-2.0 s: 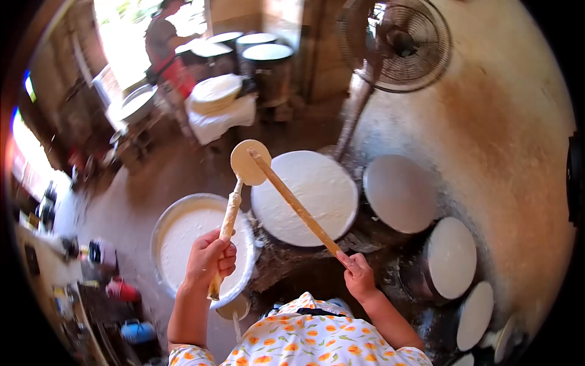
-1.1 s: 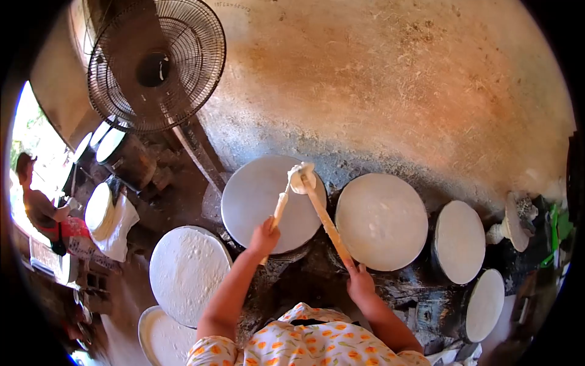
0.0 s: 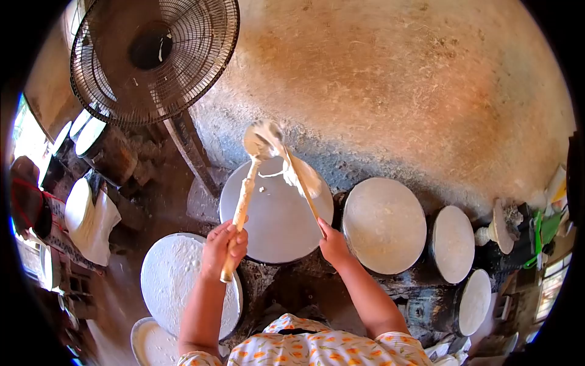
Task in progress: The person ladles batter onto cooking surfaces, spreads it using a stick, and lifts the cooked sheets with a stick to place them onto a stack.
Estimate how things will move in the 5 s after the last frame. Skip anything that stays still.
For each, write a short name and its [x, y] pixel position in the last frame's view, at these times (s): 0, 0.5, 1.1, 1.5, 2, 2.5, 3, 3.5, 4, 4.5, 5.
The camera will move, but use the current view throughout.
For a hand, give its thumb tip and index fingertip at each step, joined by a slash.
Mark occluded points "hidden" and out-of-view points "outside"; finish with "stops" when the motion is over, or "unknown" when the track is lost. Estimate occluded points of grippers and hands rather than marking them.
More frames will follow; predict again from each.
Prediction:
metal ladle with wooden handle: [244, 198] [230, 211] [211, 220] [199, 219] [194, 228] [193, 241] [203, 255] [217, 271] [195, 287] [179, 302] [199, 292]
flat wooden spreading stick: [304, 190] [305, 203] [318, 193] [270, 222] [269, 226] [297, 222] [285, 204] [289, 212] [269, 258] [261, 266] [323, 261]
left hand: [232, 225]/[243, 224] [225, 240]/[233, 240] [205, 248]/[214, 244] [198, 253]/[209, 246] [196, 262]/[206, 254] [199, 276]/[207, 266] [214, 288]/[220, 276] [228, 303]/[234, 290] [201, 318]/[211, 307] [186, 332]/[194, 322] [201, 323]/[211, 314]
right hand: [325, 237]/[320, 221] [322, 252]/[318, 233] [331, 240]/[327, 224] [316, 262]/[305, 249] [323, 257]/[309, 243] [339, 237]/[326, 229] [332, 224]/[317, 214] [331, 237]/[319, 227] [316, 295]/[304, 286] [300, 308]/[287, 297] [336, 302]/[329, 288]

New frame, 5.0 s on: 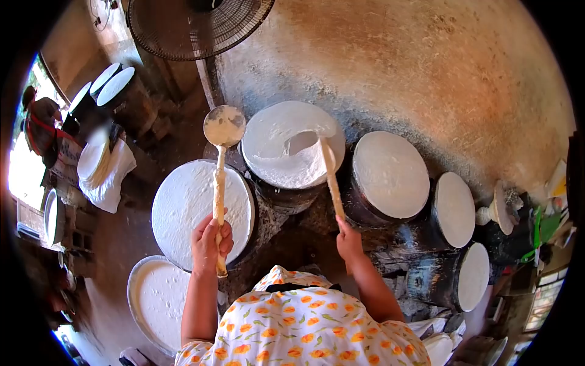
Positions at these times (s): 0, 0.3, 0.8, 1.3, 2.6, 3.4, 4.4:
metal ladle with wooden handle: [219, 185] [232, 177] [231, 179] [221, 191] [255, 180] [248, 196] [130, 265]
flat wooden spreading stick: [334, 188] [330, 198] [340, 176] [343, 175] [307, 160] [292, 165] [298, 203]
left hand: [214, 219]/[226, 213] [227, 212]/[239, 205] [230, 214]/[240, 208] [221, 228]/[230, 219] [250, 204]/[256, 214] [241, 226]/[255, 221] [142, 303]/[149, 286]
right hand: [343, 233]/[338, 216] [357, 245]/[350, 231] [356, 216]/[351, 201] [346, 195]/[345, 176] [338, 200]/[328, 183] [342, 221]/[332, 200] [338, 241]/[325, 225]

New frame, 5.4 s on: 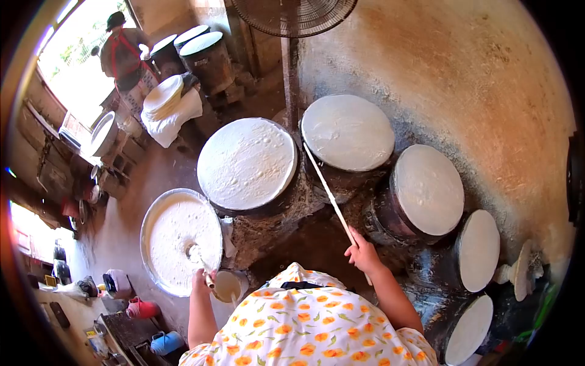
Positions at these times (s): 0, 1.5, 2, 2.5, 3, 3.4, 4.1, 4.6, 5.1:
flat wooden spreading stick: [336, 209] [333, 245] [392, 347] outside outside [409, 350] [210, 253] [244, 252] [446, 304]
round white cooked sheet: [247, 164] [218, 148] [387, 349] outside outside stops
left hand: [202, 269]/[210, 269] [205, 141]/[209, 137] [373, 359]/[374, 361] outside outside [320, 314]/[319, 312] [209, 302]/[213, 302] [233, 295]/[239, 295] [307, 288]/[310, 289]
right hand: [353, 249]/[349, 228] [333, 302]/[338, 282] outside outside outside outside [237, 265]/[225, 258] [291, 300]/[280, 279] [421, 345]/[432, 330]

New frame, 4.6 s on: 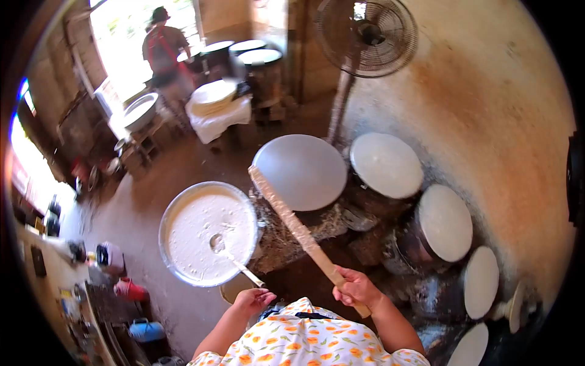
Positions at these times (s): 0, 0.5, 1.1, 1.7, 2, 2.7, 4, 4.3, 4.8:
metal ladle with wooden handle: [235, 261] hidden hidden hidden hidden [228, 254] [184, 232] [181, 240] [210, 191]
flat wooden spreading stick: [305, 240] [457, 311] outside [466, 364] [473, 323] [341, 211] [287, 186] [283, 190] [266, 184]
left hand: [260, 290]/[266, 292] [337, 292]/[338, 293] [364, 294]/[364, 297] [356, 294]/[358, 298] [323, 287]/[325, 291] [241, 268]/[243, 264] [186, 253]/[191, 252] [186, 264]/[193, 261] [211, 212]/[216, 212]
right hand: [341, 288]/[333, 268] [435, 348]/[443, 336] outside outside [444, 356]/[455, 346] [355, 270]/[355, 251] [332, 226]/[321, 213] [326, 227]/[315, 215] [318, 222]/[305, 209]

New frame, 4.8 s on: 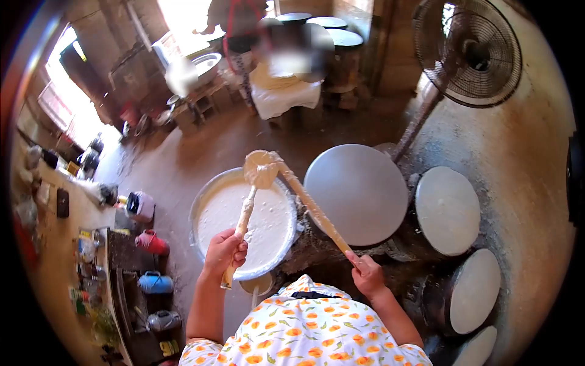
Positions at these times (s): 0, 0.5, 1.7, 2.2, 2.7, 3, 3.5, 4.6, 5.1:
metal ladle with wooden handle: [245, 214] [367, 198] [336, 184] [302, 171] [294, 162] [298, 168] [296, 176] [299, 206] [292, 214]
flat wooden spreading stick: [314, 209] [395, 219] [387, 203] [357, 184] [370, 182] [362, 205] [362, 184] [371, 219] [350, 236]
left hand: [242, 236]/[247, 236] [360, 219]/[359, 222] [324, 204]/[328, 205] [289, 189]/[298, 192] [276, 190]/[293, 189] [284, 193]/[295, 192] [285, 203]/[296, 199] [293, 236]/[301, 230] [278, 242]/[290, 236]
right hand: [357, 267]/[348, 253] [393, 285]/[397, 265] [384, 247]/[388, 229] [360, 235]/[361, 217] [376, 233]/[376, 215] [379, 243]/[376, 225] [386, 232]/[381, 215] [411, 249]/[401, 236] [377, 287]/[374, 274]

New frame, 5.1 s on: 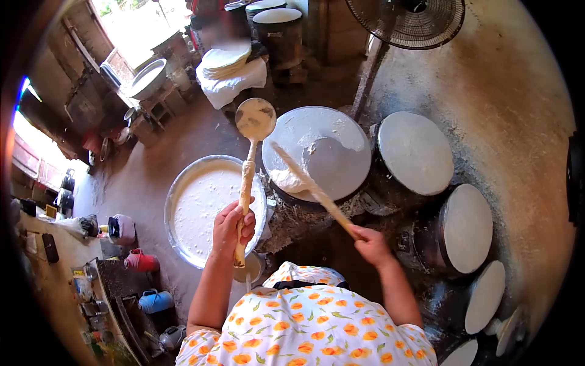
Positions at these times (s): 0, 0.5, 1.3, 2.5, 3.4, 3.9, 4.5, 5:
metal ladle with wooden handle: [248, 176] [219, 193] [243, 182] [247, 180] [250, 188] [257, 186] [280, 197] [236, 210]
flat wooden spreading stick: [318, 193] [309, 208] [329, 223] [339, 156] [345, 170] [338, 152] [321, 206] [336, 161]
left hand: [241, 207]/[252, 200] [211, 222]/[223, 217] [232, 211]/[244, 206] [237, 211]/[248, 206] [241, 217]/[249, 218] [251, 210]/[255, 215] [277, 210]/[281, 216] [218, 237]/[236, 234]
right hand: [360, 239]/[353, 226] [330, 259]/[321, 245] [355, 270]/[345, 258] [361, 202]/[359, 182] [355, 219]/[352, 198] [354, 198]/[350, 179] [334, 247]/[330, 227] [347, 228]/[347, 205]

